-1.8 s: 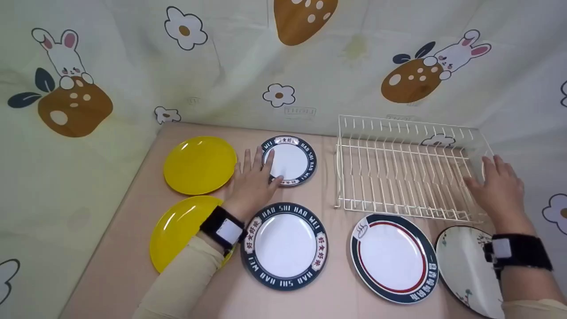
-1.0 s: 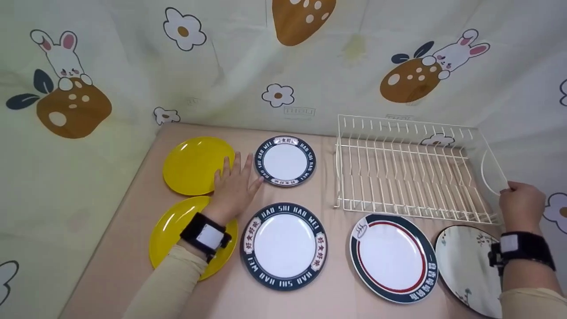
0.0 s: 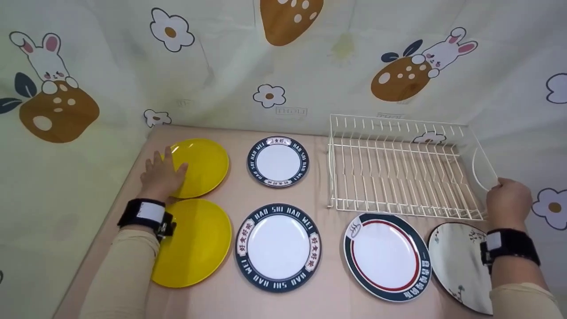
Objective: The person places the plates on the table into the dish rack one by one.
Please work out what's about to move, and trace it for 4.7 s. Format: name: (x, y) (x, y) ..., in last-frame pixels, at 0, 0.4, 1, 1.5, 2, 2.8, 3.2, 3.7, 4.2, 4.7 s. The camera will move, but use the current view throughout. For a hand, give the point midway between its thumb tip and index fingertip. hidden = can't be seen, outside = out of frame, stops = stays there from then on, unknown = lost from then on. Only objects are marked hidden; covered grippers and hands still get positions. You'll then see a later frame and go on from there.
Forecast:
yellow plate: (192, 167) (192, 168) (191, 168) (190, 166) (190, 163) (201, 151) (215, 148) (231, 149) (253, 149) (278, 150)
left hand: (174, 158) (161, 168) (157, 183) (157, 185) (155, 178) (164, 165) (175, 159) (189, 156) (210, 154) (233, 150)

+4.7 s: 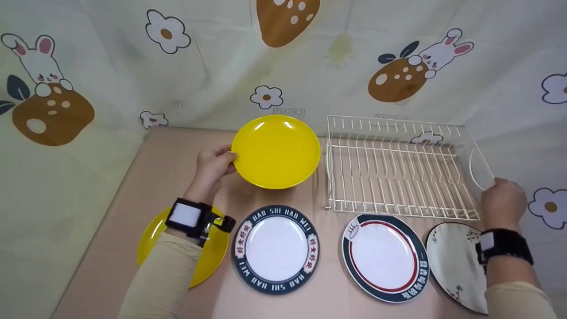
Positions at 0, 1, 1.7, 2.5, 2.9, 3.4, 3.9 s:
yellow plate: (276, 152) (319, 160) (326, 166) (329, 165) (330, 166) (333, 168) (337, 170)
left hand: (231, 151) (273, 154) (280, 159) (281, 157) (283, 158) (285, 160) (291, 162)
right hand: (493, 190) (492, 190) (491, 189) (438, 159) (380, 168) (372, 176) (375, 178)

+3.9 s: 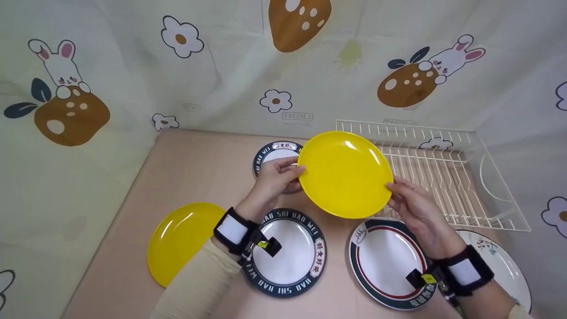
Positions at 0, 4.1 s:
yellow plate: (346, 175) (491, 155)
left hand: (299, 165) (235, 180)
right hand: (383, 182) (521, 142)

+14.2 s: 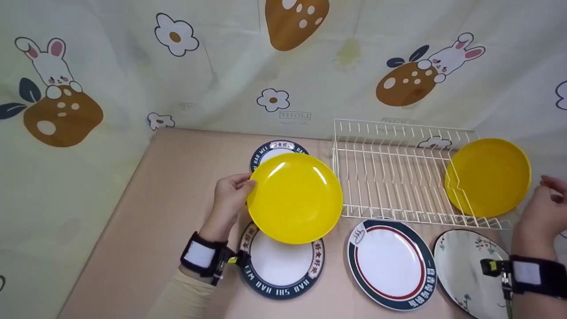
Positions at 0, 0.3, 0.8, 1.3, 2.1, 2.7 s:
yellow plate: (295, 198) (302, 195) (314, 195) (317, 197) (322, 197) (333, 194)
left hand: (251, 180) (257, 177) (268, 177) (272, 179) (275, 181) (258, 182)

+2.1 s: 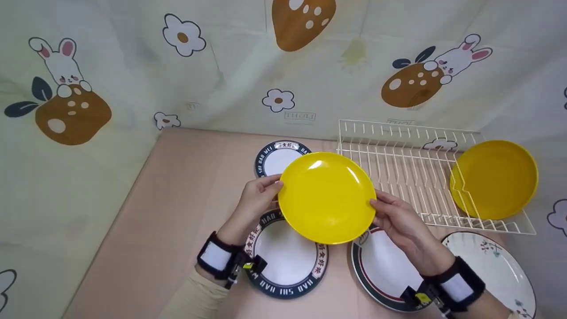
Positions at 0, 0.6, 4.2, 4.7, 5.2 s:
yellow plate: (327, 198) (337, 195) hidden hidden (490, 168)
left hand: (280, 181) (263, 182) (247, 237) stops

